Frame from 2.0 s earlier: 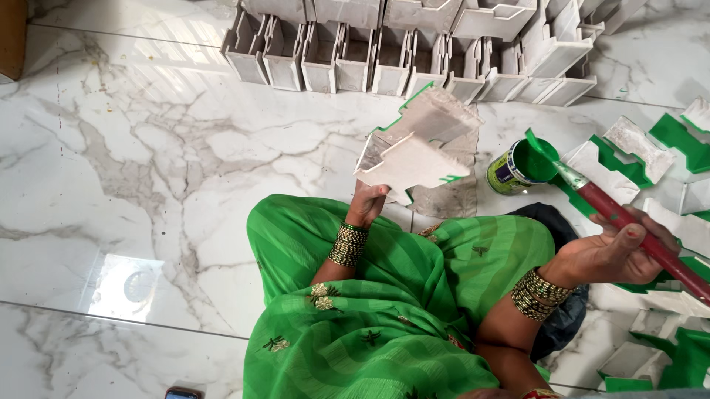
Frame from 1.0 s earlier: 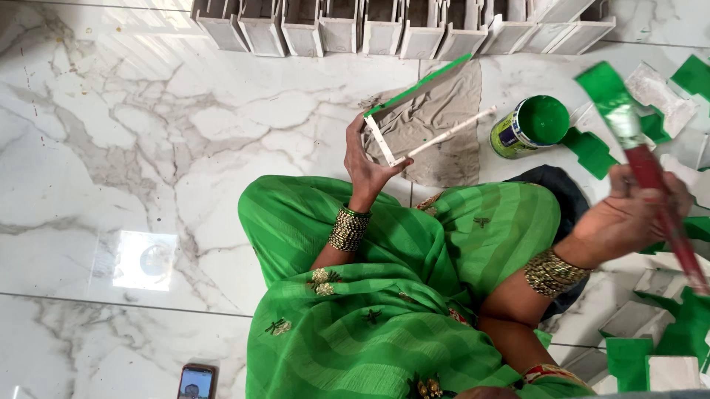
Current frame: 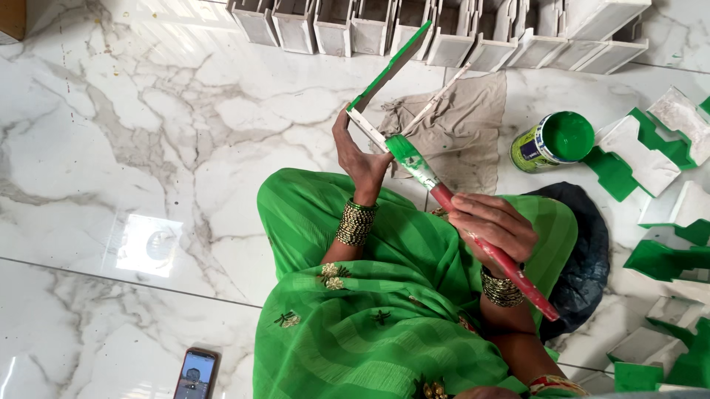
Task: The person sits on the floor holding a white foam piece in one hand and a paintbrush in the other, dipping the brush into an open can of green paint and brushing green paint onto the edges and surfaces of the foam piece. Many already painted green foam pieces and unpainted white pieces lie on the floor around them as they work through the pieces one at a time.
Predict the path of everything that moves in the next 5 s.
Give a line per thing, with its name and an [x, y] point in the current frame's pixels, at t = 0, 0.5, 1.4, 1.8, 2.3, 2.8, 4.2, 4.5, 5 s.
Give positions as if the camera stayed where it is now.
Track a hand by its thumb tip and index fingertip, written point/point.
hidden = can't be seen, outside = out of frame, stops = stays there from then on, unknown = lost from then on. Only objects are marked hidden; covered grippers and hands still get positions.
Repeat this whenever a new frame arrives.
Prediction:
white U-shaped foam piece with green edges: [399, 98] [404, 99] [410, 101] [408, 101] [402, 97] [404, 95] [415, 105] stops
red-handled paintbrush: [472, 225] [470, 232] [471, 233] [465, 239] [477, 249] [497, 250] [489, 231] [504, 242] [507, 235]
left hand: [400, 139]/[345, 108] [405, 139]/[349, 107] [409, 141]/[355, 110] [408, 140]/[355, 109] [405, 143]/[350, 110] [408, 144]/[348, 111] stops
right hand: [449, 214]/[456, 209] [453, 224]/[453, 218] [453, 224]/[456, 219] [451, 230]/[450, 224] [455, 232]/[457, 227] [464, 231]/[476, 224] [463, 212]/[489, 212] [472, 220]/[499, 220] [476, 214]/[506, 215]

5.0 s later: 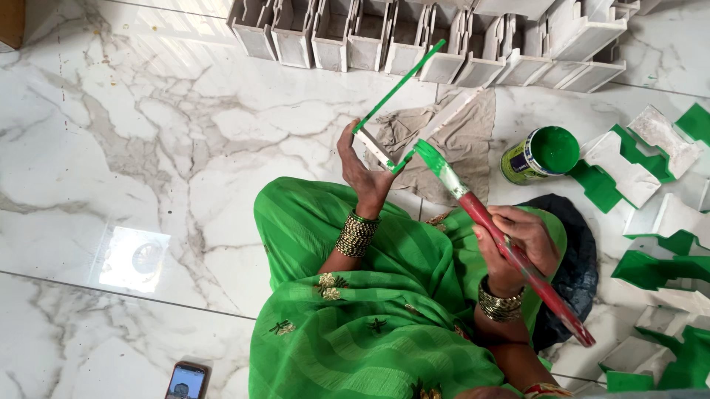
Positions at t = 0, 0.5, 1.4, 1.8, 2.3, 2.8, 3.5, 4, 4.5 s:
red-handled paintbrush: [501, 241] [495, 235] [487, 230] [491, 229] [486, 231] [489, 221] [508, 226] [552, 212] [603, 198]
left hand: [409, 151]/[352, 124] [408, 151]/[354, 124] [407, 152]/[358, 123] [404, 152]/[357, 123] [406, 151]/[361, 123] [407, 151]/[358, 124] [405, 150]/[354, 122] [399, 151]/[341, 122] [409, 167]/[358, 132]
right hand: [471, 221]/[500, 221] [467, 212]/[491, 214] [462, 210]/[487, 210] [466, 207]/[491, 209] [462, 209]/[485, 210] [467, 202]/[490, 204] [482, 199]/[507, 205] [525, 189]/[543, 177] [579, 182]/[600, 182]

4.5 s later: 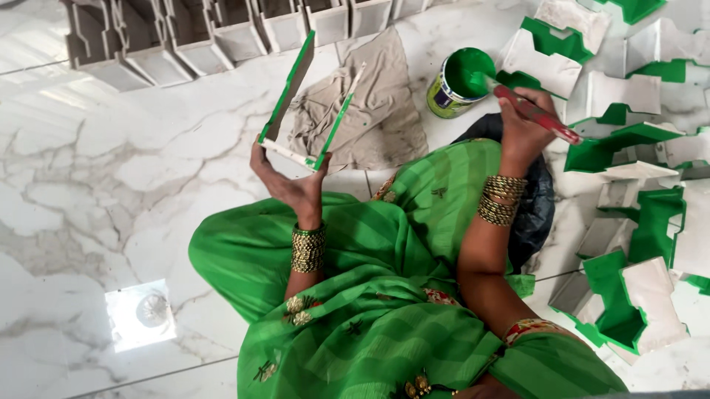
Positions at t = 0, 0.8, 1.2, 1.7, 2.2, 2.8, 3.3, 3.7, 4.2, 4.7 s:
red-handled paintbrush: [527, 107] [495, 84] [489, 84] [548, 100] [540, 102] [533, 100] [455, 126] [438, 151] [415, 161] [414, 165]
left hand: [330, 153]/[259, 140] [330, 141]/[265, 128] [330, 142]/[266, 126] [327, 144]/[259, 133] [330, 146]/[265, 131] [332, 146]/[267, 130] [322, 142]/[262, 128] [320, 142]/[259, 131] stops
right hand: [501, 100]/[519, 93] [475, 82]/[488, 73] [467, 84]/[480, 76] [538, 90]/[551, 92] [532, 89]/[541, 95] [524, 82]/[535, 86] [447, 121]/[464, 114] [421, 142]/[442, 137] [389, 152]/[412, 151] [388, 155]/[410, 155]

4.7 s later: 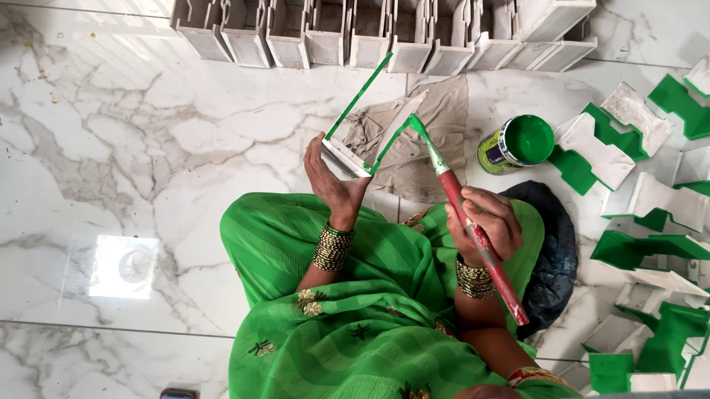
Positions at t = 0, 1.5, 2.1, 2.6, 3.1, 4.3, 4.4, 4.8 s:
white U-shaped foam piece with green edges: [371, 124] [379, 127] [388, 127] [379, 124] [335, 113] stops
red-handled paintbrush: [468, 217] [495, 191] [508, 192] [502, 210] [395, 263] [406, 299] [402, 288] [403, 286]
left hand: [368, 166]/[321, 136] [377, 161]/[323, 136] [383, 164]/[331, 138] [376, 161]/[319, 138] [357, 160]/[309, 150] [351, 162]/[303, 149] [358, 161]/[304, 151] [357, 162]/[299, 152]
right hand: [445, 200]/[468, 207] [476, 170]/[498, 174] [489, 172]/[512, 177] [485, 197]/[509, 196] [378, 253]/[390, 253] [382, 278]/[390, 279] [380, 271]/[388, 270] [383, 270]/[390, 268]

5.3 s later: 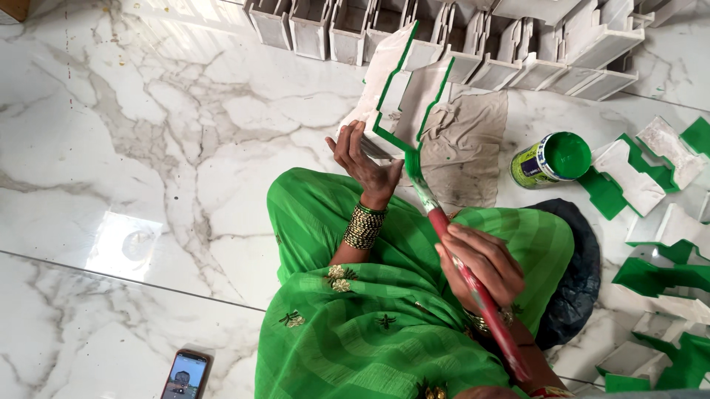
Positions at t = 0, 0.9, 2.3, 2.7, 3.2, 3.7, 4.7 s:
white U-shaped foam piece with green edges: [394, 95] [401, 87] [458, 132] [467, 134] [468, 134] [450, 125] [404, 117]
red-handled paintbrush: [466, 264] [533, 261] [502, 260] [486, 247] [483, 247] [579, 255] [680, 235]
left hand: [408, 148]/[359, 128] [407, 144]/[347, 106] [432, 154]/[395, 112] [437, 163]/[403, 117] [439, 164]/[404, 120] [434, 168]/[390, 108] [358, 146]/[367, 127]
right hand: [441, 244]/[451, 237] [520, 266]/[556, 268] [473, 245]/[499, 253] [461, 237]/[480, 242] [462, 233]/[477, 239] [569, 270]/[609, 280] [692, 265]/outside

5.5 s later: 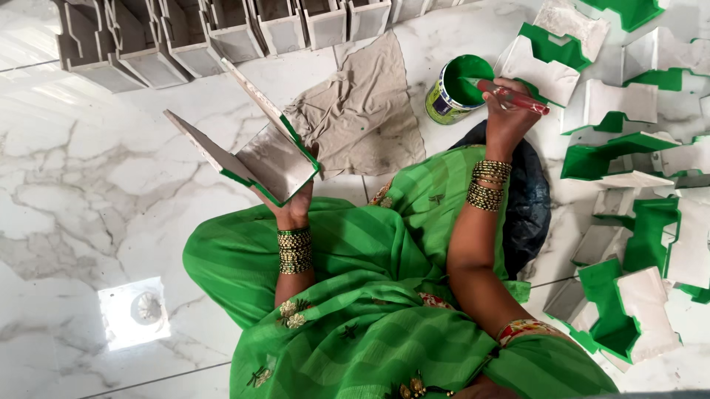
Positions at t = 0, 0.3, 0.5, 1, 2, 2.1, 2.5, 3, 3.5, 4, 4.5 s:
white U-shaped foam piece with green edges: [253, 150] [261, 149] [262, 149] [268, 146] [278, 112] [272, 113] [273, 105] [274, 104] [283, 105] [282, 105] [283, 99]
red-handled paintbrush: [506, 94] [493, 89] [489, 91] [545, 108] [450, 167] [405, 193] [342, 197] [347, 200] [341, 198] [339, 202] [342, 212]
left hand: [244, 167]/[270, 142] [256, 165]/[280, 143] [258, 164]/[280, 142] [258, 164]/[281, 141] [249, 155]/[281, 124] [247, 156]/[278, 125] [245, 158]/[278, 124] [243, 160]/[274, 124] [251, 158]/[278, 129] [249, 160]/[276, 129] [245, 149]/[270, 125]
right hand: [483, 94]/[499, 82] [474, 91]/[487, 81] [469, 93]/[481, 82] [527, 99]/[548, 94] [440, 176]/[465, 162] [388, 201]/[414, 193] [327, 196]/[331, 194] [335, 201]/[341, 199] [322, 193]/[324, 188] [318, 196]/[320, 191] [327, 203]/[320, 204]

